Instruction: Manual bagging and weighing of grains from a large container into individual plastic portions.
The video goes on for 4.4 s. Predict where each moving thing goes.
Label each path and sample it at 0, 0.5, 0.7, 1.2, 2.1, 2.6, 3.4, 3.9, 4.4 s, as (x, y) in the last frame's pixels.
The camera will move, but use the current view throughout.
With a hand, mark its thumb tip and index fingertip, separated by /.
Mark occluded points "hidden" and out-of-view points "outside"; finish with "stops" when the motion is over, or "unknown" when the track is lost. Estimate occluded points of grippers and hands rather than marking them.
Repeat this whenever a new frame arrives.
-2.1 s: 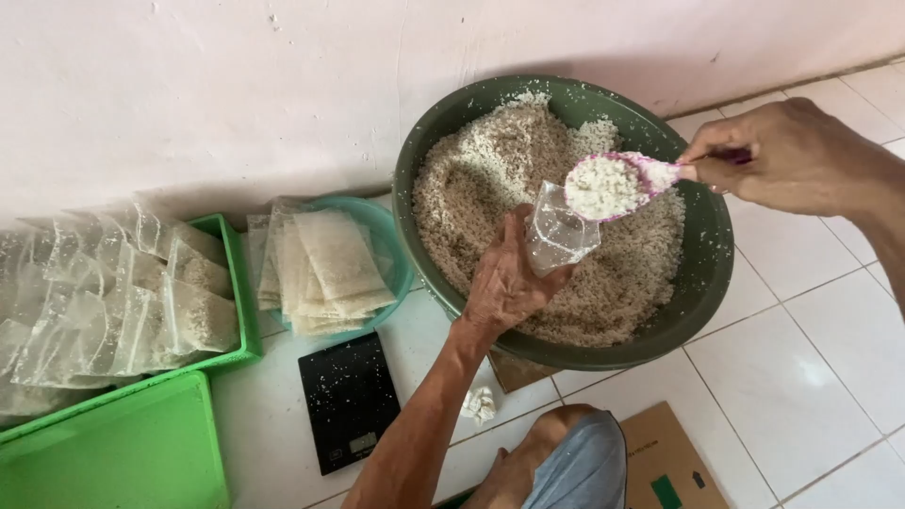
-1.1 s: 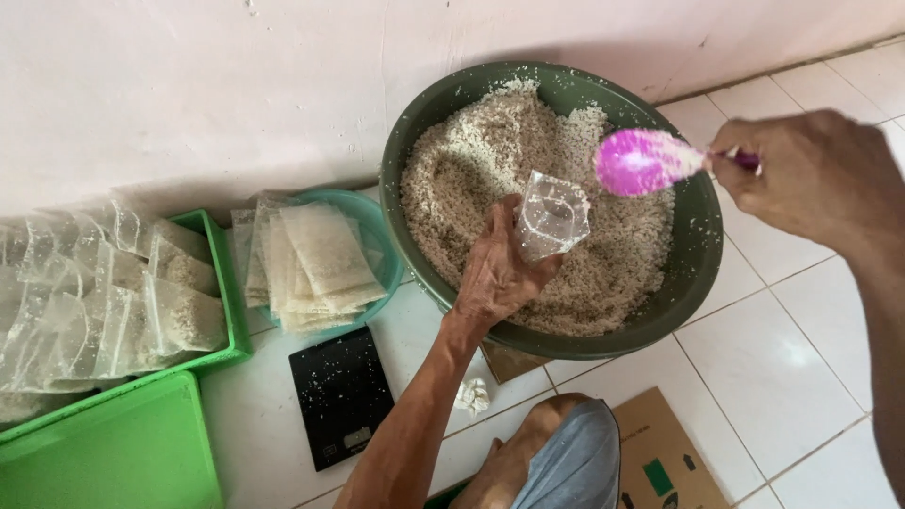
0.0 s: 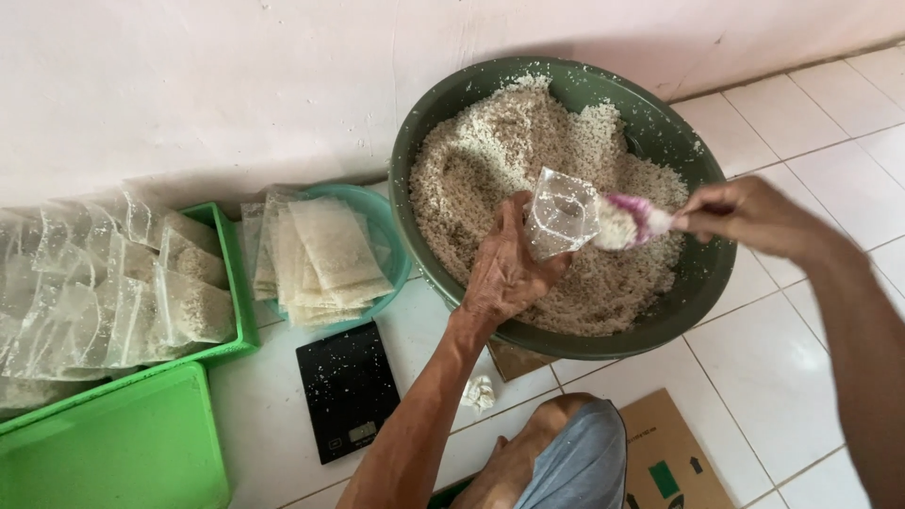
pink plastic scoop: (648, 221) (644, 160) (621, 168) (633, 156) (692, 274) stops
clear zip bag with grains: (560, 219) (560, 221) (562, 217) (562, 220) (557, 177) (578, 212) (595, 213) (616, 210) (593, 194)
left hand: (571, 256)/(534, 195) (574, 257)/(533, 195) (571, 255)/(530, 192) (571, 260)/(536, 199) (590, 204)/(540, 179) (534, 197)/(525, 159) (572, 199)/(547, 143) (557, 262)/(545, 249) (577, 268)/(538, 215)
right hand: (689, 224)/(682, 229) (703, 156)/(704, 155) (688, 160)/(682, 161) (701, 151)/(706, 148) (516, 276)/(556, 230) (548, 274)/(565, 231) (554, 255)/(568, 238) (555, 270)/(579, 218) (555, 280)/(560, 244)

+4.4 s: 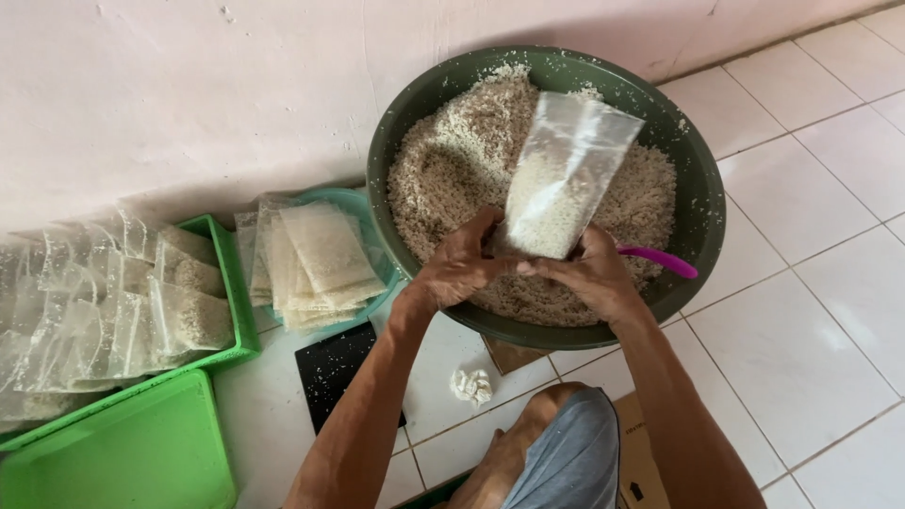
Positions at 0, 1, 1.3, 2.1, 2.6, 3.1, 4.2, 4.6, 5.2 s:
clear zip bag with grains: (563, 181) (571, 185) (550, 180) (557, 197) (539, 203) (568, 187) (609, 179) (613, 183) (592, 179)
left hand: (542, 257)/(508, 206) (565, 272)/(514, 192) (537, 266)/(517, 199) (557, 266)/(527, 203) (560, 267)/(518, 192) (560, 261)/(514, 186) (531, 208)/(510, 201) (536, 219)/(522, 233) (516, 212)/(513, 218)
right hand: (534, 270)/(539, 233) (532, 233)/(557, 200) (531, 242)/(570, 174) (547, 212)/(574, 154) (580, 222)/(561, 124) (592, 167)/(574, 141) (662, 162)/(634, 132) (673, 161)/(646, 138) (644, 171)/(614, 146)

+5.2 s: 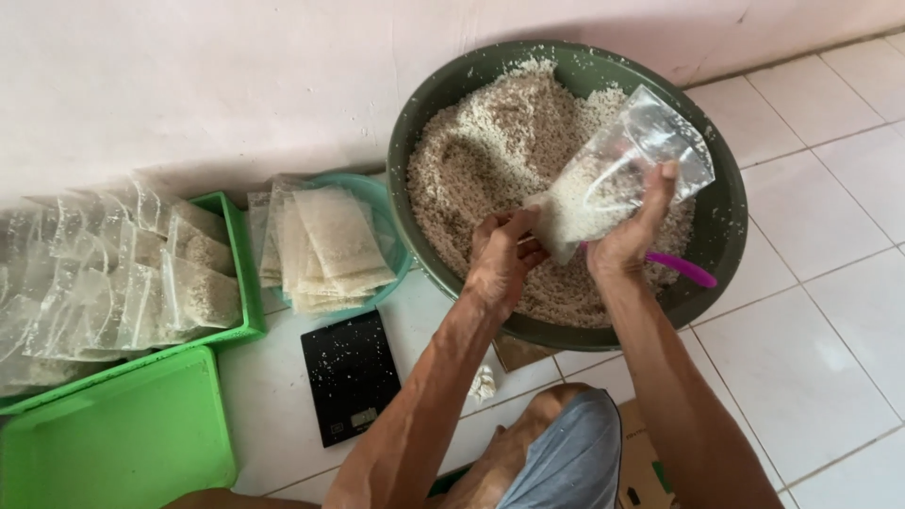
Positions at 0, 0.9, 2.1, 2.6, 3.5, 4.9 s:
clear zip bag with grains: (617, 178) (627, 174) (319, 342) (326, 349) (333, 356) (318, 362)
left hand: (537, 207)/(531, 214) (554, 227)/(516, 194) (331, 380)/(312, 359) (335, 376)/(319, 357) (321, 388)/(288, 356) (264, 393)/(273, 388)
right hand: (672, 173)/(640, 146) (696, 171)/(635, 127) (337, 356)/(329, 325) (347, 358)/(339, 332) (373, 374)/(363, 338) (387, 360)/(380, 351)

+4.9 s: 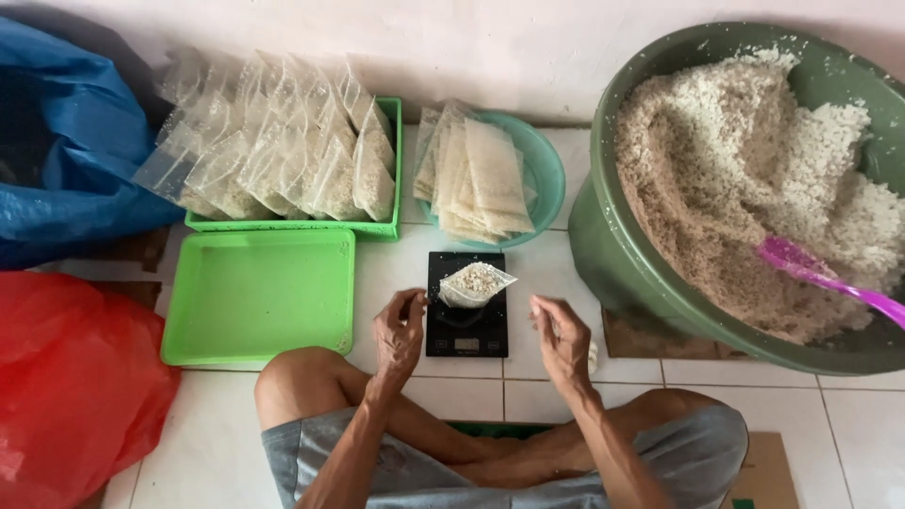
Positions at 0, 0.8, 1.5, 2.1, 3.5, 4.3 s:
clear zip bag with grains: (472, 286) (475, 289) (540, 331) (535, 343) (519, 346) (509, 340)
left hand: (419, 296)/(426, 294) (443, 274)/(443, 276) (534, 314)/(534, 296) (535, 314)/(524, 317) (513, 326)/(505, 325) (483, 319)/(479, 325)
right hand: (536, 308)/(530, 297) (517, 273)/(515, 277) (562, 303)/(562, 310) (556, 315)/(557, 318) (529, 324)/(525, 328) (535, 321)/(529, 321)

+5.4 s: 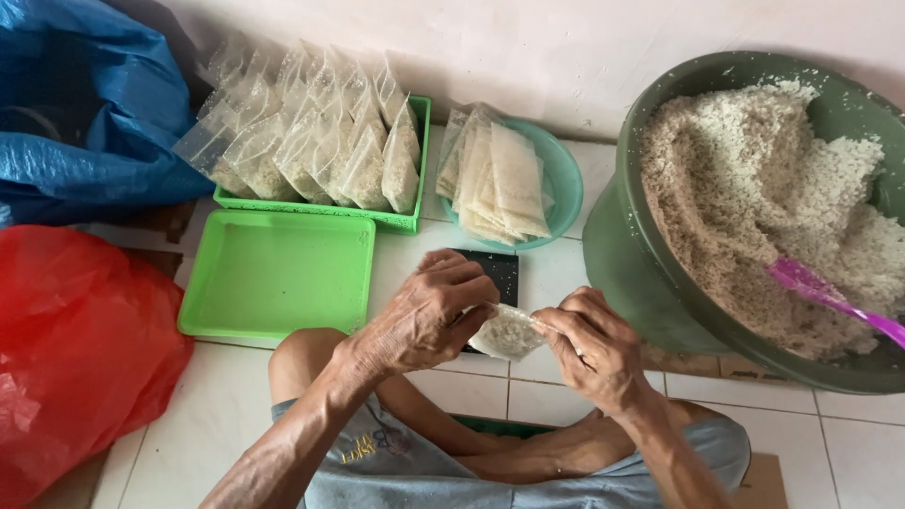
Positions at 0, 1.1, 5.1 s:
clear zip bag with grains: (508, 332) (500, 319) (169, 222)
left hand: (493, 308)/(487, 311) (480, 310)/(474, 298) (178, 244)/(164, 242)

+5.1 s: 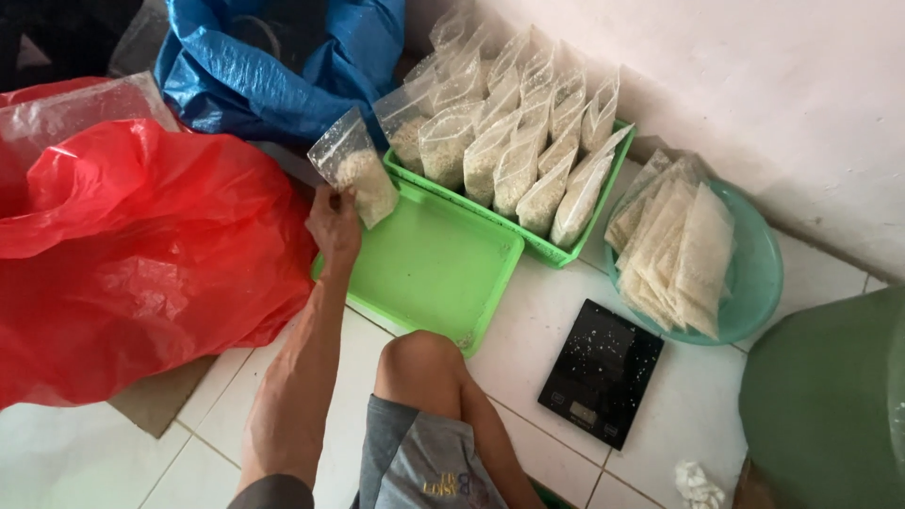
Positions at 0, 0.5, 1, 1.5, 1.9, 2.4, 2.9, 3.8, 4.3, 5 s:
clear zip bag with grains: (355, 170) (353, 176) (376, 173) stops
empty clear zip bag: (703, 247) (703, 247) (703, 247) (703, 247) (708, 246) (716, 254) (705, 321) (712, 380) (712, 394) (765, 485)
left hand: (354, 192)/(343, 185) (372, 195)/(331, 191) (484, 246)/(482, 228) (682, 312)/(709, 278) (674, 302)/(677, 294) (683, 296)/(682, 295) (642, 369)/(661, 360) (773, 439)/(678, 303) (768, 446)/(692, 316) outside/(764, 418)

